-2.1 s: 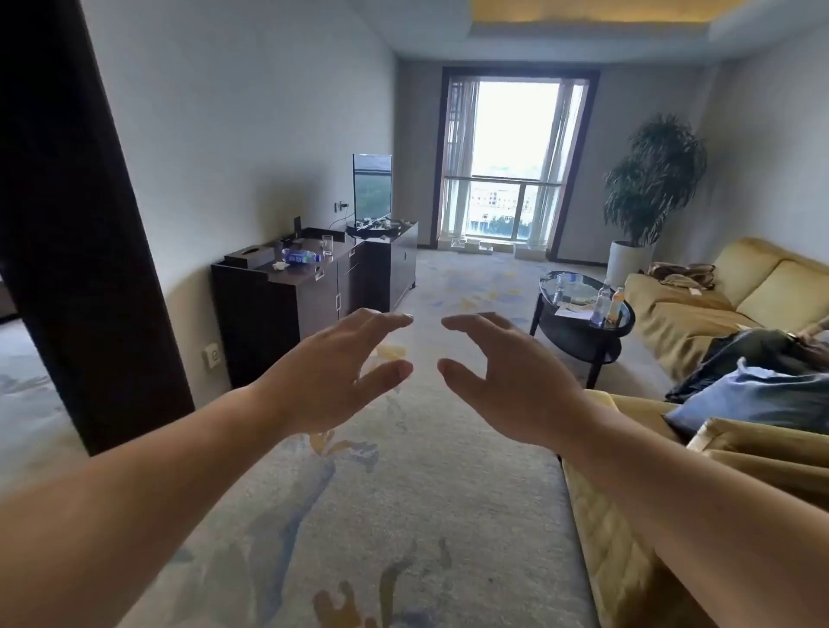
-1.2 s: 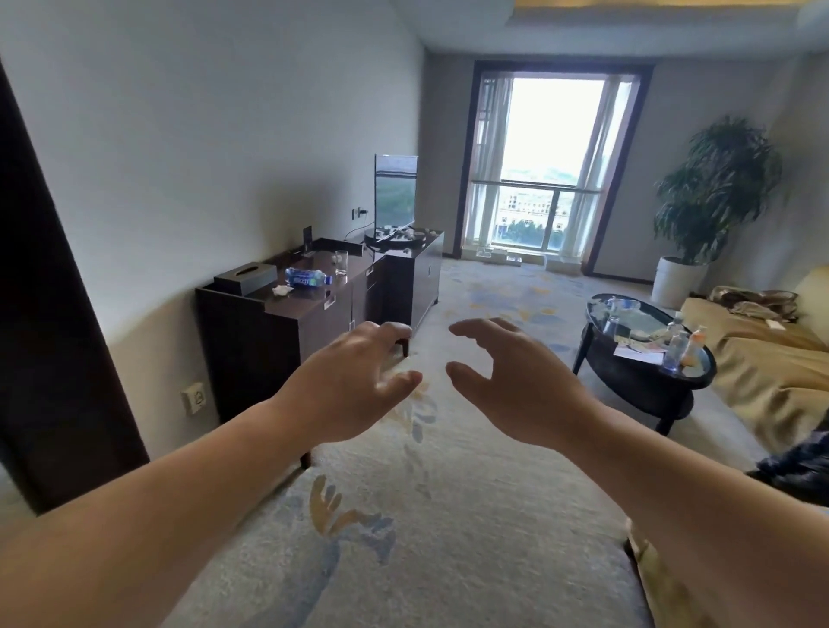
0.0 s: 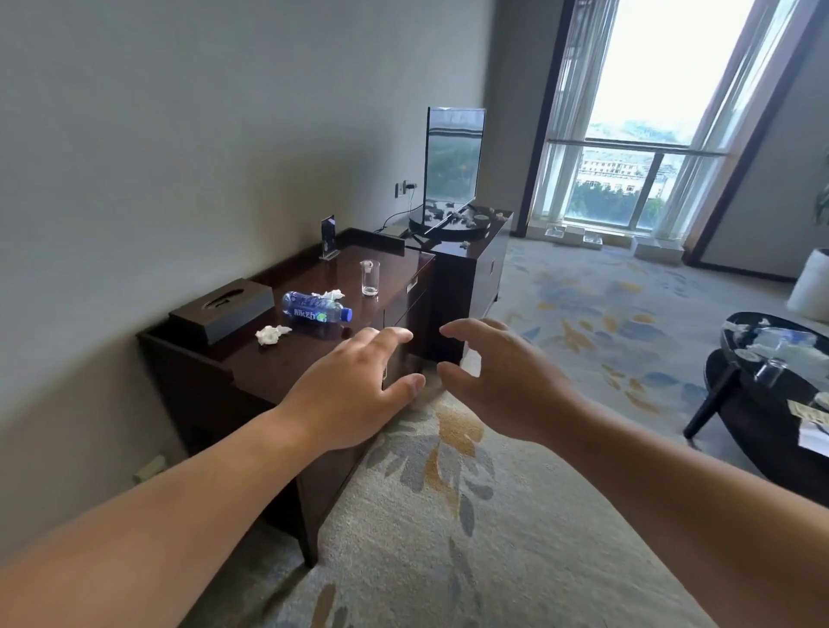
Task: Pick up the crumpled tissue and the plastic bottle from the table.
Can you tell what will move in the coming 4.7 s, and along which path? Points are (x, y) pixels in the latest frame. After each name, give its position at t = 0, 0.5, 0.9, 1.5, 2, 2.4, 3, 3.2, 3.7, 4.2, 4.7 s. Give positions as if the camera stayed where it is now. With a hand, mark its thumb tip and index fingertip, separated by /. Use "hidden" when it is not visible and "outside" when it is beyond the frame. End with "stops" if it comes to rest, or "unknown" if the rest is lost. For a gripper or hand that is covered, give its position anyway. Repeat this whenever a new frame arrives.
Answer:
crumpled white tissue: (272, 334) (272, 334) (272, 334) (272, 334) (272, 334) (272, 334) (272, 334) (272, 334) (288, 333) (283, 292) (292, 279)
left hand: (422, 369)/(417, 323) (462, 276)/(452, 253) (444, 238)/(437, 224) (380, 228)/(369, 218) (326, 237)/(306, 231) (288, 260)/(268, 257) (285, 302)/(268, 302) (284, 321)/(270, 317) (282, 335)/(283, 330) (280, 292)/(283, 291) (293, 274)/(293, 276)
right hand: (438, 356)/(435, 322) (473, 266)/(468, 245) (455, 232)/(450, 219) (388, 219)/(380, 210) (336, 230)/(322, 223) (301, 252)/(285, 247) (297, 282)/(283, 282) (299, 286)/(286, 286) (309, 288)/(296, 287) (315, 274)/(303, 272) (327, 294)/(313, 289)

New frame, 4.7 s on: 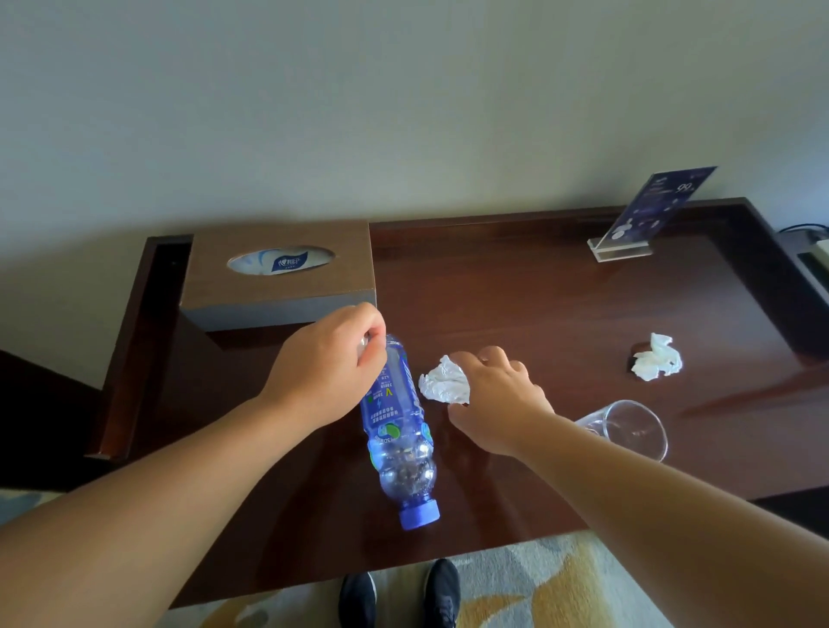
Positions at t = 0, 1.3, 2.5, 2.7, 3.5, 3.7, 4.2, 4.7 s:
crumpled white tissue: (364, 343) (375, 307) (659, 285) (661, 287) (608, 322) (607, 324) (626, 288) (687, 270)
crumpled white tissue: (446, 382) (482, 359) (785, 307) (767, 327) hidden hidden hidden hidden
crumpled white tissue: (657, 359) (657, 359) (657, 359) (657, 359) (644, 365) (646, 367) (715, 282) hidden
left hand: (379, 332)/(374, 338) (397, 299)/(397, 305) (672, 289)/(694, 279) (670, 286)/(691, 283) (621, 319)/(632, 318) (620, 322)/(631, 322) (642, 288)/(657, 280) (688, 189)/(746, 112)
right hand: (453, 402)/(451, 351) (463, 340)/(478, 347) (759, 312)/(738, 314) (731, 341)/(721, 314) (640, 369)/(636, 344) (653, 364)/(650, 357) (688, 289)/(689, 295) (743, 190)/(660, 235)

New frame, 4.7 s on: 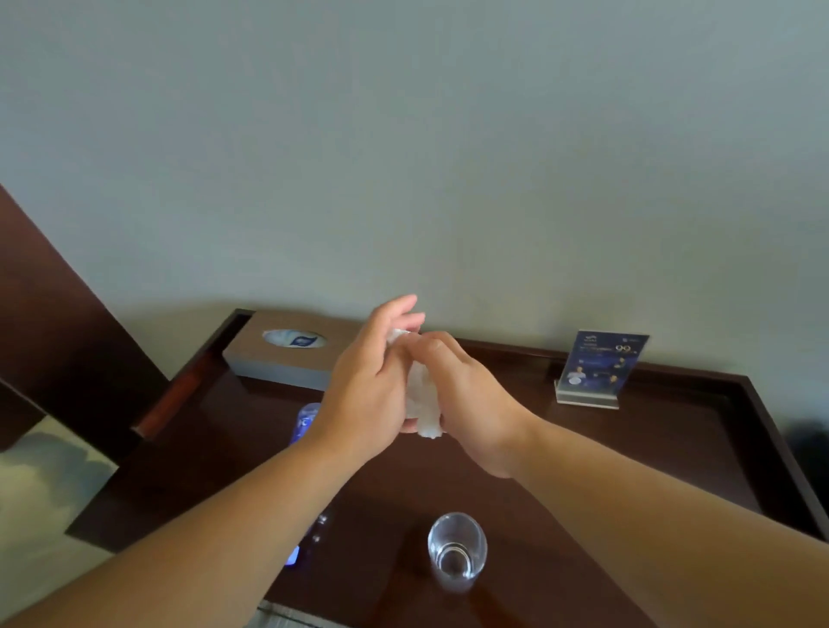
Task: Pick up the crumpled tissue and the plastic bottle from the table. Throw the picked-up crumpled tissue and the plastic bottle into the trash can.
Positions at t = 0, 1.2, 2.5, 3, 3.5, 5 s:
blue plastic bottle: (304, 447) (306, 481) (330, 445) (337, 387) (347, 352) hidden
crumpled white tissue: (417, 386) (337, 432) (367, 433) (400, 387) (432, 368) hidden
left hand: (407, 333)/(425, 296) (320, 457)/(303, 406) (337, 428)/(321, 404) (342, 391)/(320, 346) (351, 368)/(333, 304) unknown
right hand: (401, 337)/(389, 357) (342, 423)/(316, 422) (367, 422)/(348, 422) (387, 378)/(380, 375) (439, 368)/(406, 324) unknown

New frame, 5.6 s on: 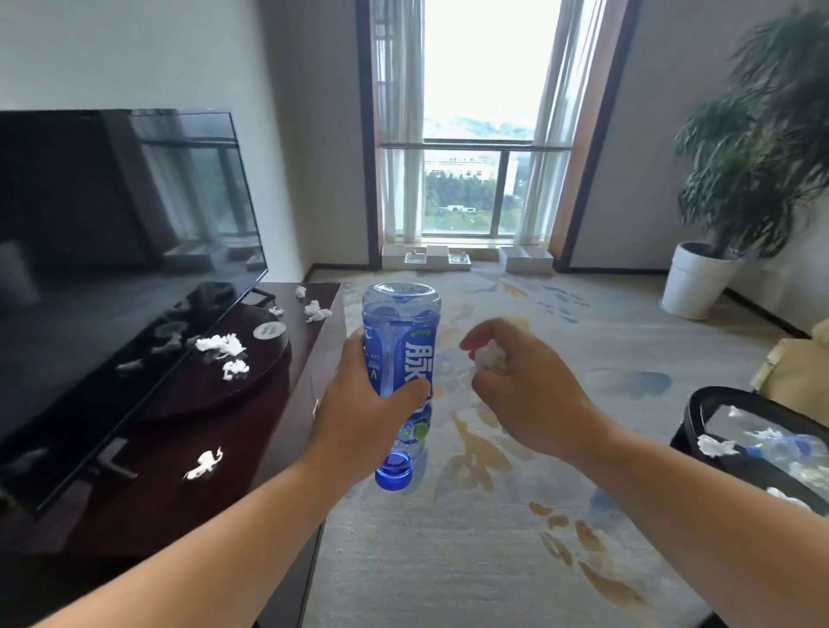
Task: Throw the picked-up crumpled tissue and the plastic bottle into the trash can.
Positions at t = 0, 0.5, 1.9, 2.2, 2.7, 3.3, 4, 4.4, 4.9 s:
blue plastic bottle: (399, 382) (452, 309) (443, 221) (442, 210) (415, 201) (378, 192) (327, 204) (298, 214) (275, 234)
crumpled white tissue: (490, 357) (536, 283) (487, 197) (481, 189) (447, 179) (401, 173) (348, 184) (315, 190) (288, 211)
left hand: (423, 385)/(395, 343) (480, 297)/(455, 270) (460, 204)/(448, 194) (460, 193)/(449, 184) (430, 185)/(422, 178) (392, 178)/(384, 172) (339, 188)/(329, 183) (309, 196)/(297, 192) (285, 216)/(273, 216)
right hand: (478, 372)/(461, 347) (527, 293)/(514, 275) (485, 200)/(485, 193) (481, 191)/(478, 183) (449, 179)/(445, 176) (404, 173)/(396, 170) (350, 183)/(340, 180) (316, 190)/(307, 188) (288, 210)/(279, 210)

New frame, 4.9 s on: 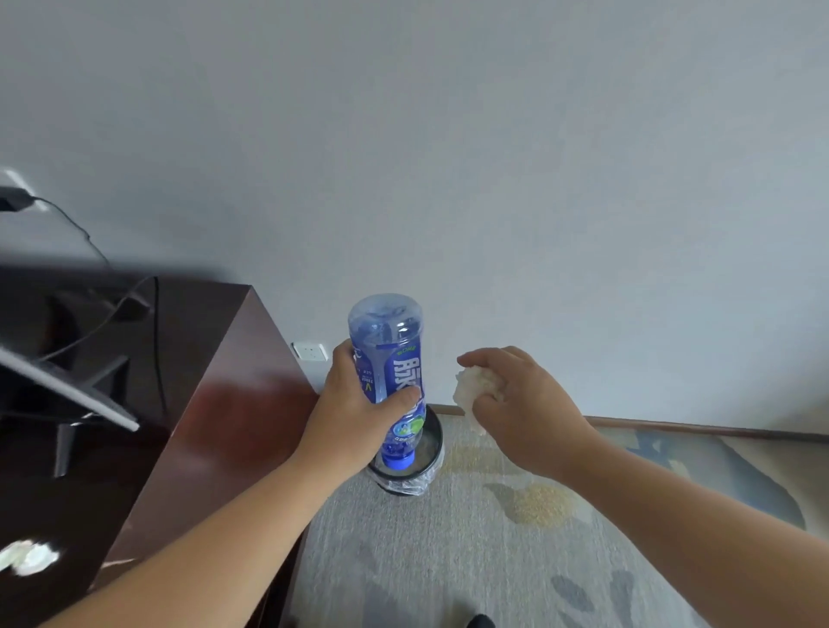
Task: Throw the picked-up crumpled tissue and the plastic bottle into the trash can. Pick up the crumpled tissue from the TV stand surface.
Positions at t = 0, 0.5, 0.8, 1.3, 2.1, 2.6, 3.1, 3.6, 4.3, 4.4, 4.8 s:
blue plastic bottle: (391, 379) (388, 392) (385, 408) (386, 431) (404, 436) stops
crumpled white tissue: (475, 391) (440, 385) (424, 406) (409, 432) hidden hidden hidden hidden hidden hidden hidden
left hand: (415, 391)/(379, 350) (400, 400)/(381, 373) (400, 414)/(378, 391) (394, 441)/(378, 418) (362, 364)/(337, 329) (112, 332)/(14, 258) unknown
right hand: (483, 390)/(455, 355) (446, 385)/(436, 366) (429, 406)/(420, 390) (409, 433)/(409, 413) (381, 339)/(377, 318) (182, 294)/(163, 248) outside outside outside outside outside

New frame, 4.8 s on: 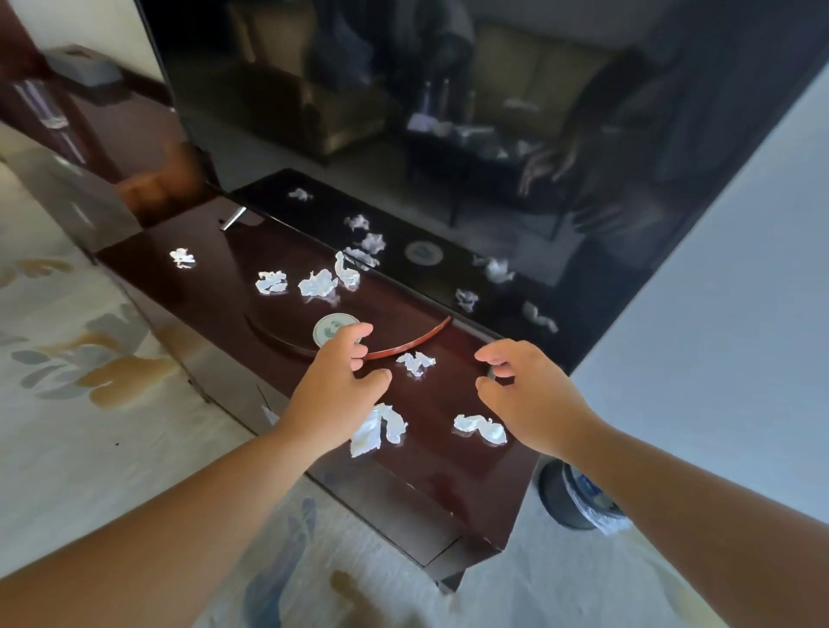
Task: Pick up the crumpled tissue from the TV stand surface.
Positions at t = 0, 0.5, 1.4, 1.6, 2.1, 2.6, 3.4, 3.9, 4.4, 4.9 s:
twisted white tissue: (481, 427) (481, 427) (481, 427) (468, 426) (459, 430) hidden hidden (437, 360) (435, 369) (431, 369)
large crumpled white tissue: (377, 429) (377, 429) (377, 429) (377, 429) (377, 429) (386, 419) (374, 377) (365, 375) (364, 433) (368, 427)
left hand: (384, 366)/(373, 321) (419, 356)/(410, 317) (373, 413)/(390, 379) (372, 424)/(390, 389) (376, 436)/(399, 400) (370, 425)/(392, 386) (359, 377)/(363, 386) (360, 380)/(365, 374) (362, 420)/(367, 428) (363, 418)/(362, 414)
right hand: (477, 377)/(469, 354) (477, 372)/(472, 352) (456, 422)/(469, 398) (446, 422)/(464, 399) (459, 423)/(455, 424) (469, 379)/(449, 383) (456, 379)/(434, 366) (431, 355)/(420, 340) (428, 365)/(427, 346) (425, 366)/(424, 350)

